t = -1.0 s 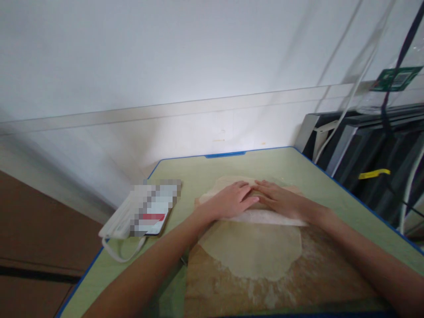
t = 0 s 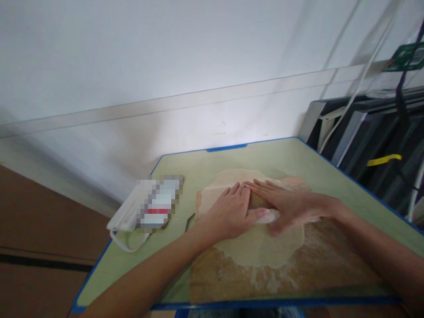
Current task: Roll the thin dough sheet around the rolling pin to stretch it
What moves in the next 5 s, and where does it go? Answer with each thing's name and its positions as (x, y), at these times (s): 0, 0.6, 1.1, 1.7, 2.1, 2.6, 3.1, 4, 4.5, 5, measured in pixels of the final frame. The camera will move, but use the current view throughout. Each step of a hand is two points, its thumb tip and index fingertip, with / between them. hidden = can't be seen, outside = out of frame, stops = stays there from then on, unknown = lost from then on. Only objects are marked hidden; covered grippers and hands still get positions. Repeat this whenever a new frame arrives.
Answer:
floured wooden rolling pin: (264, 216) (258, 205) (261, 209) (263, 211) (258, 202) (261, 208) (262, 208) (261, 209) (262, 202) (263, 208)
left hand: (267, 209)/(254, 192) (254, 176)/(249, 180) (264, 191)/(256, 187) (266, 203)/(258, 186) (259, 175)/(252, 182) (265, 195)/(257, 184) (259, 185)/(251, 187) (255, 192)/(250, 190) (250, 174)/(247, 182) (251, 184)/(247, 188)
right hand: (270, 234)/(246, 185) (262, 223)/(241, 187) (263, 225)/(241, 194) (264, 227)/(240, 195) (260, 217)/(240, 191) (262, 224)/(240, 195) (259, 225)/(239, 195) (258, 226)/(239, 197) (256, 206)/(239, 192) (255, 215)/(238, 194)

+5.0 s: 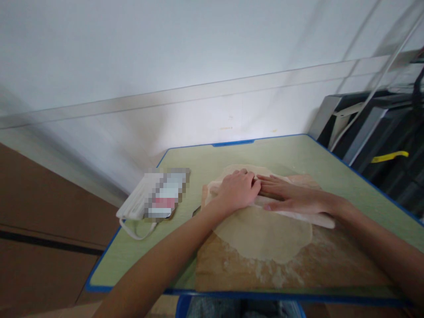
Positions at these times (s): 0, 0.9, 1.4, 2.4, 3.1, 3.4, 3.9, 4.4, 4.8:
left hand: (257, 180)/(253, 184) (254, 177)/(251, 183) (253, 173)/(251, 179) (257, 171)/(253, 178) stops
right hand: (261, 211)/(243, 189) (262, 205)/(244, 190) (262, 197)/(245, 190) stops

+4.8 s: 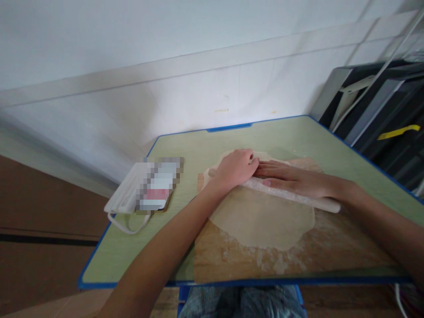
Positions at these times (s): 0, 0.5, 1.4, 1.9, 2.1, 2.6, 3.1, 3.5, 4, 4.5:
left hand: (255, 158)/(252, 165) (255, 158)/(252, 165) (255, 158)/(253, 166) (255, 158)/(252, 166) (256, 158)/(253, 165) (256, 158)/(253, 165) (256, 162)/(252, 165) (259, 167)/(255, 167) (262, 175)/(254, 171) (258, 162)/(249, 167)
right hand: (261, 185)/(242, 174) (263, 185)/(243, 174) (263, 186)/(244, 175) (262, 186)/(243, 174) (262, 186)/(243, 174) (262, 186)/(242, 174) (262, 191)/(242, 175) (263, 204)/(243, 171) (261, 212)/(242, 180) (261, 206)/(241, 175)

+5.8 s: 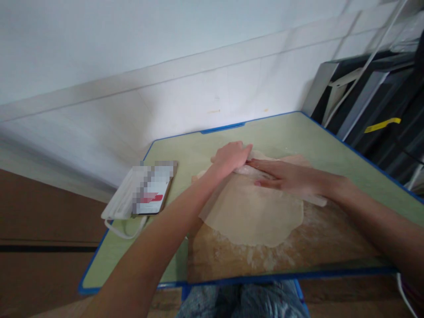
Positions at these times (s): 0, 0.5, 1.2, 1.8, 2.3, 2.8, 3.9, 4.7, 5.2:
floured wooden rolling pin: (264, 178) (264, 182) (262, 184) (261, 188) (260, 194) (260, 193) stops
left hand: (252, 144)/(244, 152) (242, 157)/(240, 154) (248, 166)/(250, 159) (252, 178)/(247, 160) (252, 185)/(245, 162) (250, 180)/(242, 162) (248, 169)/(241, 157) (248, 173)/(239, 160) (245, 171)/(241, 168)
right hand: (253, 184)/(241, 160) (251, 192)/(239, 169) (253, 198)/(240, 167) (255, 204)/(239, 169) (257, 211)/(236, 171) (258, 209)/(238, 171) (259, 206)/(238, 171) (259, 209)/(238, 177) (257, 205)/(237, 175)

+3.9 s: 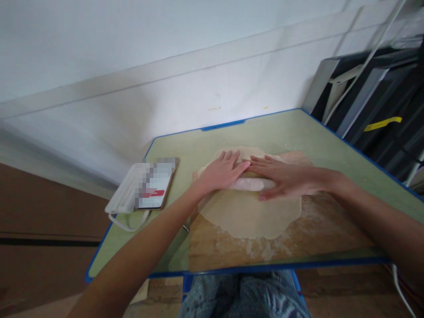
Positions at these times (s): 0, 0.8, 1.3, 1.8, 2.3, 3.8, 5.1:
left hand: (247, 166)/(240, 154) (247, 169)/(238, 157) (244, 167)/(240, 165) (241, 162)/(238, 164) (241, 162)/(237, 167) (243, 168)/(240, 163) (247, 168)/(244, 167)

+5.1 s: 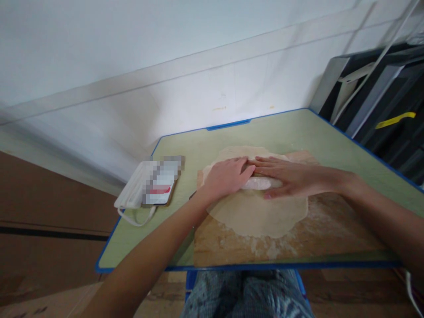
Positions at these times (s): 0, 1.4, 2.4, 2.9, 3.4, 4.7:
left hand: (252, 167)/(249, 166) (252, 162)/(246, 169) (250, 166)/(244, 169) (257, 173)/(254, 163) (260, 178)/(254, 160) (261, 184)/(255, 162)

